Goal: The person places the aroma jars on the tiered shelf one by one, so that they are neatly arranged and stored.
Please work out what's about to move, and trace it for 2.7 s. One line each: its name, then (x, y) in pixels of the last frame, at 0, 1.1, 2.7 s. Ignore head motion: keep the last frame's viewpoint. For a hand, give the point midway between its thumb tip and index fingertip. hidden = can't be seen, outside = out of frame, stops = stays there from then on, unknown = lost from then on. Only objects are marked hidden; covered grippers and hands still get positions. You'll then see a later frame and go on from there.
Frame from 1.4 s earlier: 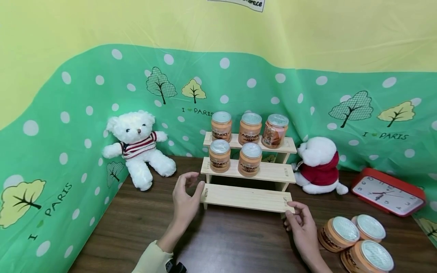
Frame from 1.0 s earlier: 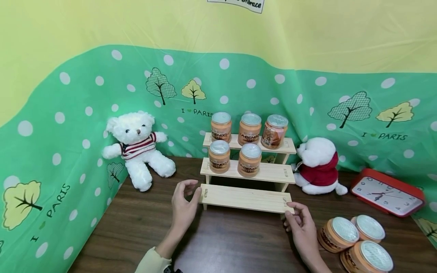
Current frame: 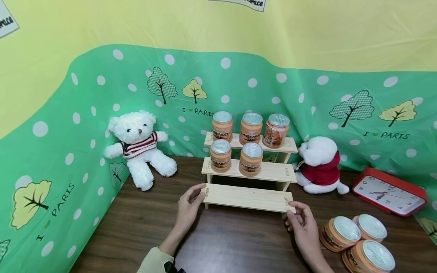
right hand: (296, 207) (304, 217) unknown

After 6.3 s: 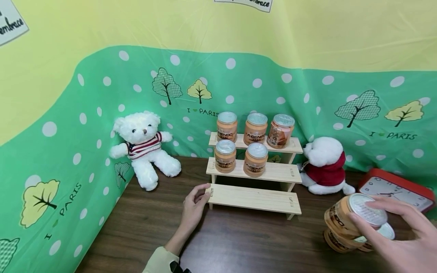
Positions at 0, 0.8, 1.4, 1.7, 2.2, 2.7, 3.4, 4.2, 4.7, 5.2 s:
orange aroma jar with silver lid: (355, 216) (317, 195) (299, 179) (294, 174) (292, 170) (290, 166) (287, 162) stops
right hand: (372, 210) (327, 190) (308, 172) (302, 166) (300, 162) (300, 161) (302, 158) (307, 163) (318, 177) (336, 193)

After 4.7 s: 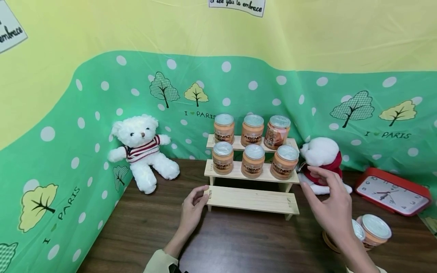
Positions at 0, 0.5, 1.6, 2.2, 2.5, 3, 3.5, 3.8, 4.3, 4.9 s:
orange aroma jar with silver lid: (343, 236) (343, 236) (343, 236) (343, 236) (343, 236) (343, 233) (342, 235) (341, 233) (332, 225) (320, 215)
right hand: (315, 177) (332, 193) (353, 217) (355, 225) (354, 228) (355, 228) (357, 231) (355, 230) (344, 222) (330, 214)

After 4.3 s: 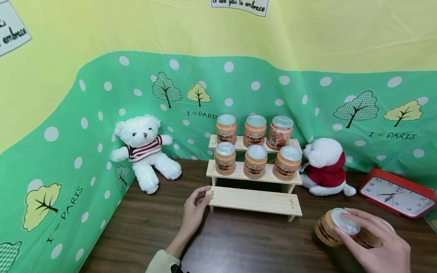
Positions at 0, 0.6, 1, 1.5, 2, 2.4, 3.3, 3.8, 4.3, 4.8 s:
orange aroma jar with silver lid: (337, 227) (323, 218) (307, 213) (287, 211) (272, 209) (260, 205) (242, 198) (241, 197) (240, 195) (238, 190)
right hand: (348, 224) (333, 215) (316, 211) (296, 210) (279, 208) (266, 205) (245, 195) (246, 197) (246, 200) (246, 194)

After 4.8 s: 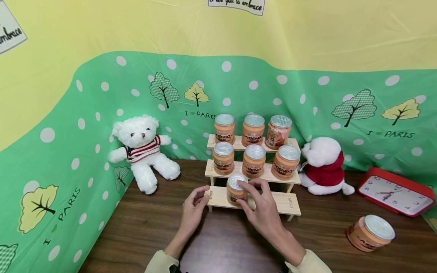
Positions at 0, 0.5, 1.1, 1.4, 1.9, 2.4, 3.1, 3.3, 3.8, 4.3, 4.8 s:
right hand: (245, 194) (246, 193) (254, 194) (262, 195) (275, 195) (288, 197) (313, 203) (318, 204) (335, 209) (356, 208) (376, 214)

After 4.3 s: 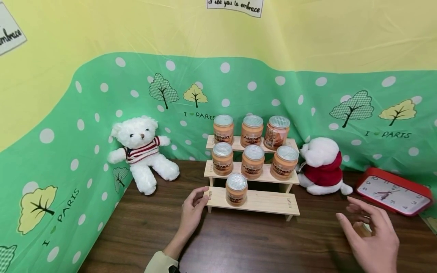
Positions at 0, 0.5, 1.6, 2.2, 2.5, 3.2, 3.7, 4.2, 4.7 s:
orange aroma jar with silver lid: (365, 231) (365, 231) (368, 233) (366, 234) (365, 234) (350, 233) (332, 224) (316, 217) (301, 209)
right hand: (354, 208) (374, 213) (380, 225) (383, 226) (382, 226) (363, 223) (341, 214) (322, 208) (306, 201)

